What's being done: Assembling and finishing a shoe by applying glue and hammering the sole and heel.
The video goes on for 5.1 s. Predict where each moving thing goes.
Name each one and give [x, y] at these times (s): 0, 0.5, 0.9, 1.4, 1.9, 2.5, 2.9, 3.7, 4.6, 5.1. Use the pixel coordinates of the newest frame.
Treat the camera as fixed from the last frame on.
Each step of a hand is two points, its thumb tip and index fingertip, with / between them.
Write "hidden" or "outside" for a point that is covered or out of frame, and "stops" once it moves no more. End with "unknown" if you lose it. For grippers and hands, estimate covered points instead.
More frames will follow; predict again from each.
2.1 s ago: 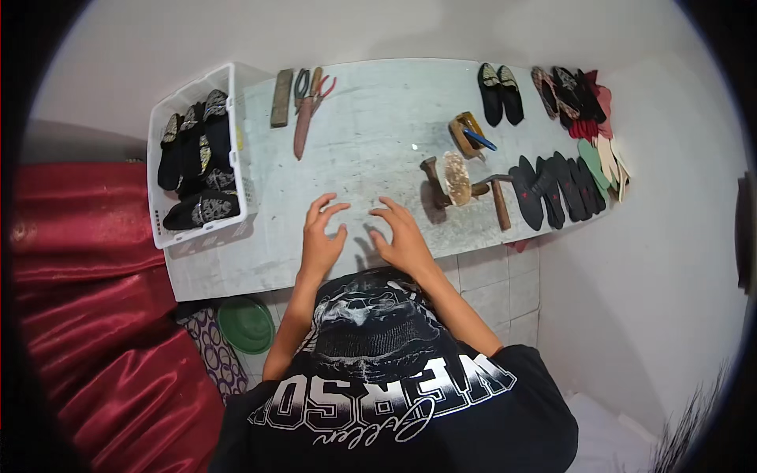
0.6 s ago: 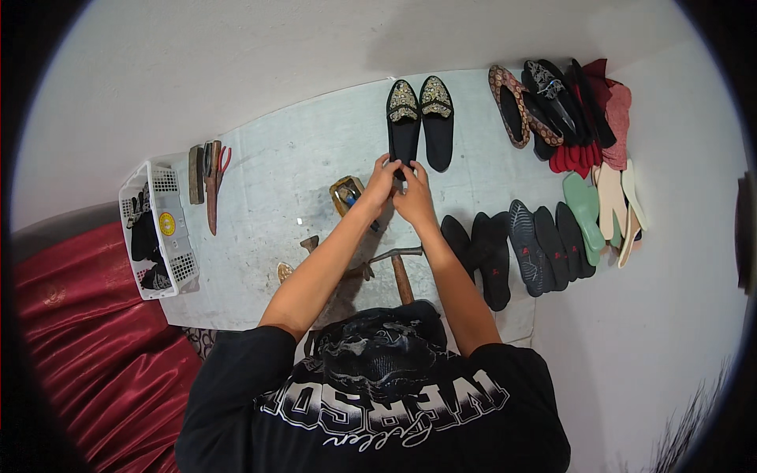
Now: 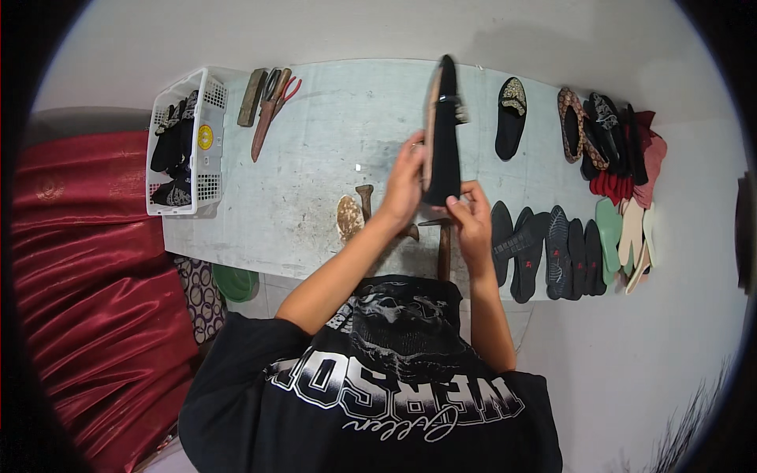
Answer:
black loafer with gold glitter toe: [442, 132] [352, 210] [365, 226] [364, 224] [356, 233] stops
black rubber sole with grid pattern: [520, 240] [520, 240] [520, 240] [520, 240] [520, 240] [525, 233] [534, 242] [409, 274] [421, 263] [421, 263]
left hand: [419, 146]/[424, 131] [352, 189]/[342, 167] [358, 236]/[348, 193] [357, 235]/[341, 194] [418, 286]/[429, 277] [501, 252]/[504, 222] [504, 256]/[512, 227] [383, 277]/[380, 251] stops
right hand: [450, 197]/[450, 190] [370, 247]/[358, 240] [378, 278]/[375, 267] [383, 291]/[388, 273] [449, 285]/[448, 270] [506, 249]/[504, 235] [522, 260]/[525, 245] [434, 268]/[442, 262] [437, 193]/[441, 169] [431, 177]/[430, 166]

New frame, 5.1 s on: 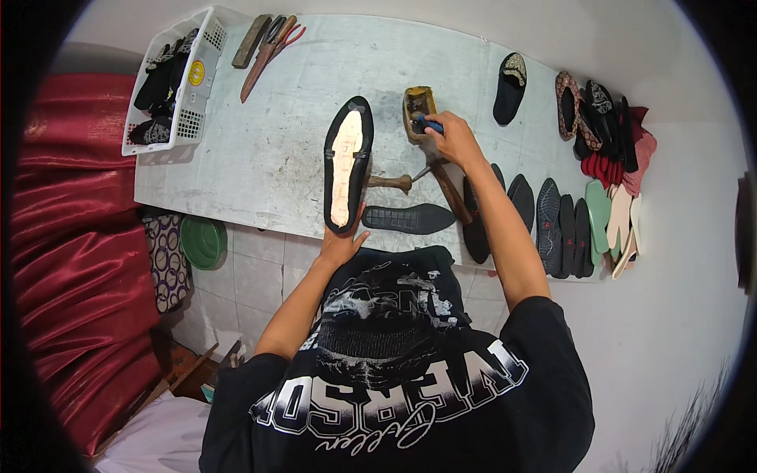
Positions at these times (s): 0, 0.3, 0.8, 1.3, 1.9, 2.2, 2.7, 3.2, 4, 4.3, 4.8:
blue-handled glue brush: [431, 124] [443, 116] [451, 140] [422, 216] [429, 208] [444, 206] [461, 209] [469, 216] [442, 211] [462, 217] [461, 218]
right hand: [426, 128]/[426, 118] [438, 122]/[441, 114] [450, 142]/[454, 137] [428, 207]/[431, 212] [427, 199]/[435, 206] [443, 193]/[450, 199] [459, 196]/[464, 200] [467, 202]/[470, 206] [438, 201]/[446, 202] [460, 206]/[466, 207] [457, 208]/[464, 208]

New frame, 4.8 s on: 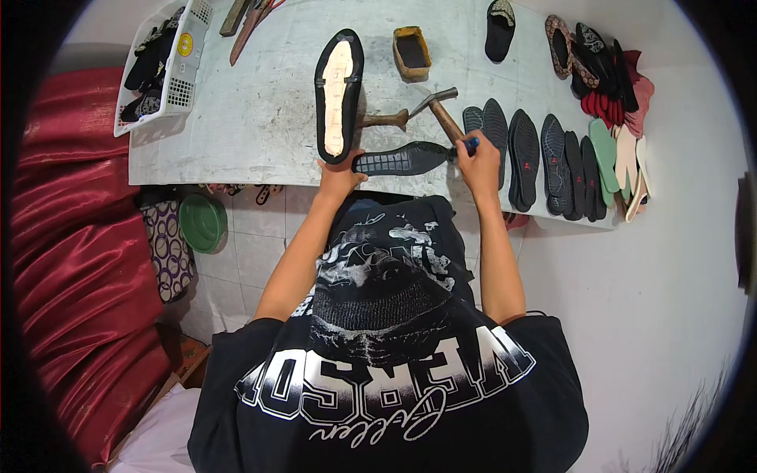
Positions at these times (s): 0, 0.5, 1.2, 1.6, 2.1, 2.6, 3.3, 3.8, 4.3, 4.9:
blue-handled glue brush: [465, 147] [450, 151] [424, 144] [453, 147] [443, 151] [443, 156] [444, 165] [460, 152] [456, 166] [459, 163]
right hand: [459, 141]/[467, 141] [443, 146]/[450, 147] [418, 140]/[425, 141] [448, 142]/[454, 142] [439, 146]/[447, 146] [439, 149]/[445, 150] [437, 160]/[443, 161] [448, 150]/[457, 149] [452, 158]/[459, 160] [452, 154]/[460, 153]

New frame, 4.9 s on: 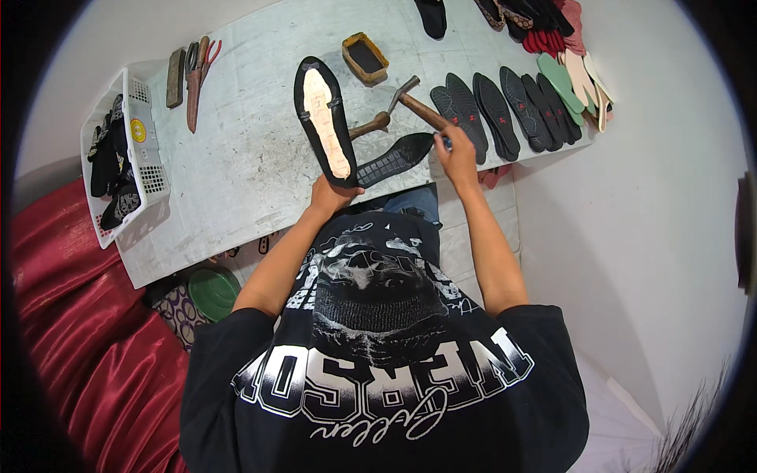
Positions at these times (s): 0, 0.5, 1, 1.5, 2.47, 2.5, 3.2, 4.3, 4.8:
blue-handled glue brush: [446, 142] [445, 151] [435, 161] [418, 177] [437, 172] [432, 176] [402, 195] [385, 201] [394, 180]
left hand: [362, 193]/[350, 170] [373, 192]/[365, 167] [370, 191]/[368, 165] [368, 190]/[367, 166] [370, 192]/[368, 168] [370, 192]/[368, 168] [368, 192]/[367, 166] [366, 190]/[369, 166] [367, 191]/[362, 164]
right hand: [436, 136]/[443, 133] [441, 145]/[448, 148] [430, 154]/[439, 162] [409, 171]/[417, 174] [424, 167]/[430, 172] [423, 168]/[428, 173] [393, 185]/[398, 187] [379, 190]/[383, 189] [386, 177]/[387, 171]

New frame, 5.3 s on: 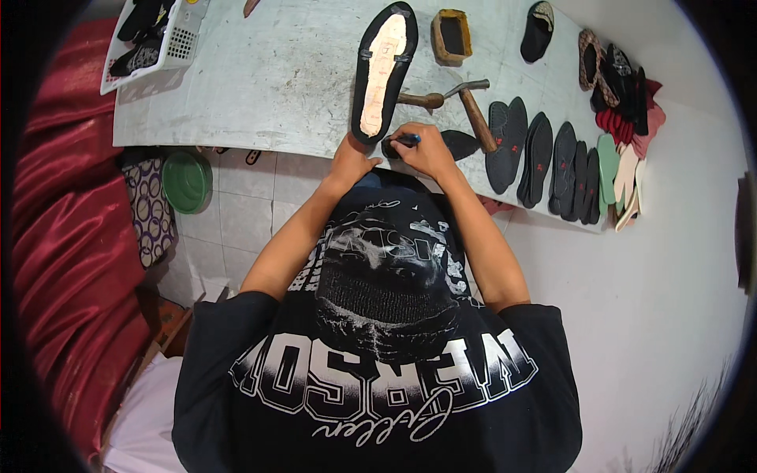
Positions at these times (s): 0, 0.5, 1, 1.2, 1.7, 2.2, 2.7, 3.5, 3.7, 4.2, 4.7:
black rubber sole with grid pattern: [440, 143] [440, 143] [440, 143] [440, 143] [440, 143] [440, 143] [440, 143] [421, 153] [422, 154] [419, 153] [431, 152]
blue-handled glue brush: [406, 140] [405, 128] [403, 131] [410, 124] [404, 123] [413, 126] [420, 122] [418, 128] [415, 126] [411, 128] [397, 123]
left hand: [381, 163]/[375, 133] [376, 164]/[371, 145] [376, 161]/[373, 147] [377, 163]/[374, 148] [376, 160]/[376, 139] [375, 161]/[374, 142] [388, 156]/[381, 125] [394, 154]/[385, 125] [395, 155]/[385, 126] [390, 158]/[379, 123] [390, 156]/[377, 118]
right hand: [396, 147]/[396, 141] [396, 143]/[396, 138] [392, 144]/[391, 139] [396, 132]/[397, 129] [393, 130]/[397, 126] [405, 131]/[405, 125] [418, 130]/[415, 124] [411, 133]/[410, 126] [412, 134]/[410, 128] [407, 135]/[406, 129] [389, 130]/[392, 124]

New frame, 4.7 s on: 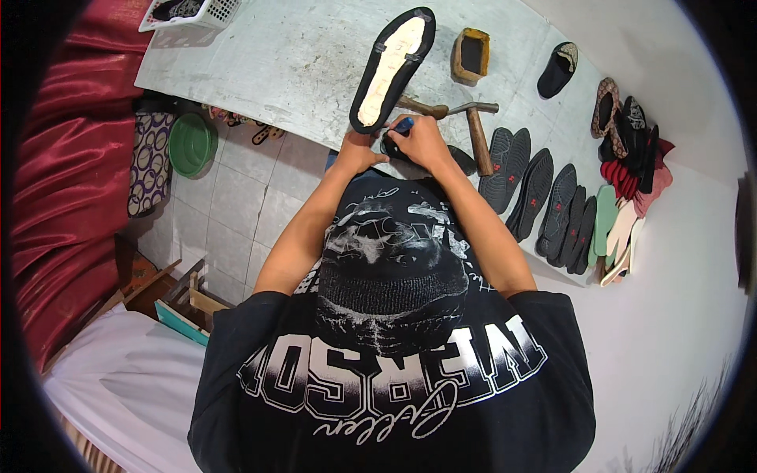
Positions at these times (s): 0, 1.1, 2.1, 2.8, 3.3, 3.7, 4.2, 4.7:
blue-handled glue brush: [400, 128] [450, 145] [415, 153] [450, 172] [439, 170] [408, 165] [439, 179] [464, 189]
left hand: [387, 162]/[383, 122] [386, 163]/[389, 133] [381, 165]/[383, 136] [383, 168]/[385, 140] [380, 170]/[384, 142] [383, 169]/[385, 141] [382, 168]/[385, 140] [376, 164]/[380, 136]
right hand: [390, 133]/[394, 128] [438, 144]/[442, 143] [428, 156]/[428, 144] [445, 159]/[450, 164] [434, 157]/[438, 162] [403, 155]/[409, 154] [440, 176]/[443, 171] [459, 179]/[464, 179]

